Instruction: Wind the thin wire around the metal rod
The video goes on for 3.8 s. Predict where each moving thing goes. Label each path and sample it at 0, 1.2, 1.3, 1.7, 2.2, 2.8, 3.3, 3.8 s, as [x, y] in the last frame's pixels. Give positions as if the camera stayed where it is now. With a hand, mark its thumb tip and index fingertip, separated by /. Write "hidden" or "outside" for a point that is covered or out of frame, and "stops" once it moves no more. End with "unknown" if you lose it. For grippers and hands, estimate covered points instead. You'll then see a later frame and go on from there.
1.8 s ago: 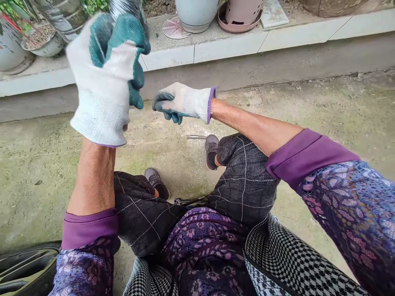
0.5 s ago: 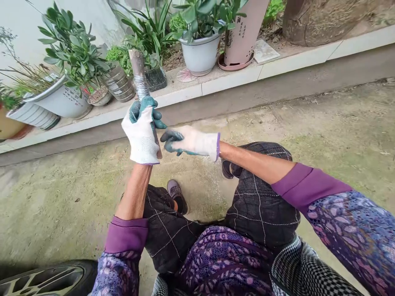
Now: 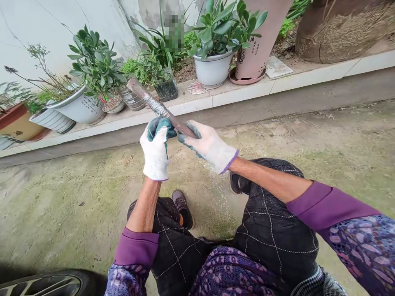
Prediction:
long metal rod wrapped with wire: [164, 111] [195, 168] [213, 174] [201, 122] [216, 149] [215, 167] [210, 127] [219, 150]
short metal rod with wire coil: [218, 167] [218, 167] [218, 167] [218, 167] [218, 167] [218, 167] [225, 178] [217, 176]
left hand: [166, 121]/[166, 120] [187, 159]/[191, 158] [191, 165]/[194, 165] [196, 149]/[199, 147] [204, 161]/[206, 159] [203, 150]/[208, 149] [207, 149]/[211, 148] [207, 161]/[210, 160]
right hand: [177, 140]/[182, 136] [209, 167]/[212, 169] [222, 168]/[226, 167] [215, 126]/[216, 129] [228, 152]/[230, 150] [230, 163]/[230, 163] [227, 133]/[227, 134] [231, 149]/[233, 146]

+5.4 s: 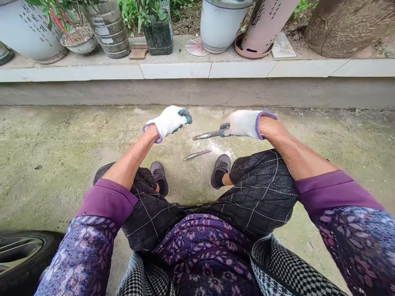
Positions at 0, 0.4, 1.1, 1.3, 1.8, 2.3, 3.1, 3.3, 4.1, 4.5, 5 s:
long metal rod wrapped with wire: [212, 134] [212, 86] [206, 88] [200, 140] [208, 88] [209, 105] [215, 95] [206, 100] [204, 146] [208, 100] [212, 125]
short metal rod with wire coil: [199, 154] [198, 153] [198, 153] [198, 153] [198, 153] [198, 153] [198, 153] [198, 153] [198, 153] [201, 154] [197, 162]
left hand: [189, 122]/[191, 123] [199, 126]/[203, 125] [198, 118]/[201, 118] [194, 120]/[196, 120] [196, 125]/[201, 125] [195, 125]/[198, 126] [197, 129]/[201, 128] [198, 129]/[202, 128] [193, 125]/[196, 125] [200, 130]/[203, 130] [196, 133]/[200, 132]
right hand: [223, 134]/[226, 131] [226, 99]/[223, 104] [223, 103]/[225, 106] [216, 140]/[214, 140] [225, 102]/[223, 104] [222, 114]/[221, 112] [226, 106]/[226, 104] [224, 114]/[223, 113] [222, 141]/[219, 140] [223, 111]/[223, 111] [226, 128]/[227, 126]

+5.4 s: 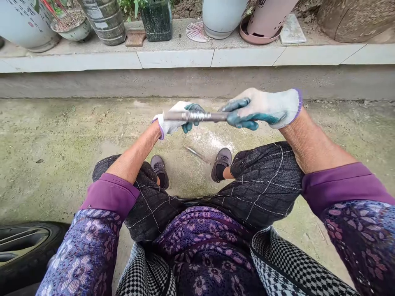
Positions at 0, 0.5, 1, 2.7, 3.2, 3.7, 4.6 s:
long metal rod wrapped with wire: [205, 117] [210, 87] [211, 116] [217, 78] [216, 91] [212, 136] [214, 95]
short metal rod with wire coil: [197, 154] [198, 154] [190, 162] [196, 161] stops
right hand: [223, 124]/[220, 122] [223, 98]/[222, 97] [224, 122]/[224, 119] [232, 100]/[231, 100] [228, 105]/[229, 103] [229, 135]/[228, 134] [225, 108]/[227, 106]

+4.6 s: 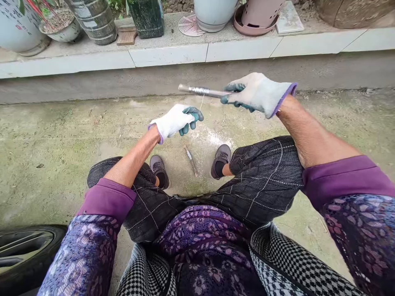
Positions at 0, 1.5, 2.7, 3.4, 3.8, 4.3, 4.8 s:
long metal rod wrapped with wire: [208, 92] [205, 86] hidden [207, 108] [209, 120] [211, 81] [209, 109]
left hand: [198, 121]/[201, 121] [198, 122]/[201, 123] [194, 122]/[197, 123] [192, 123]/[197, 122] [190, 118]/[194, 118] [195, 121]/[199, 120] [192, 122]/[195, 124]

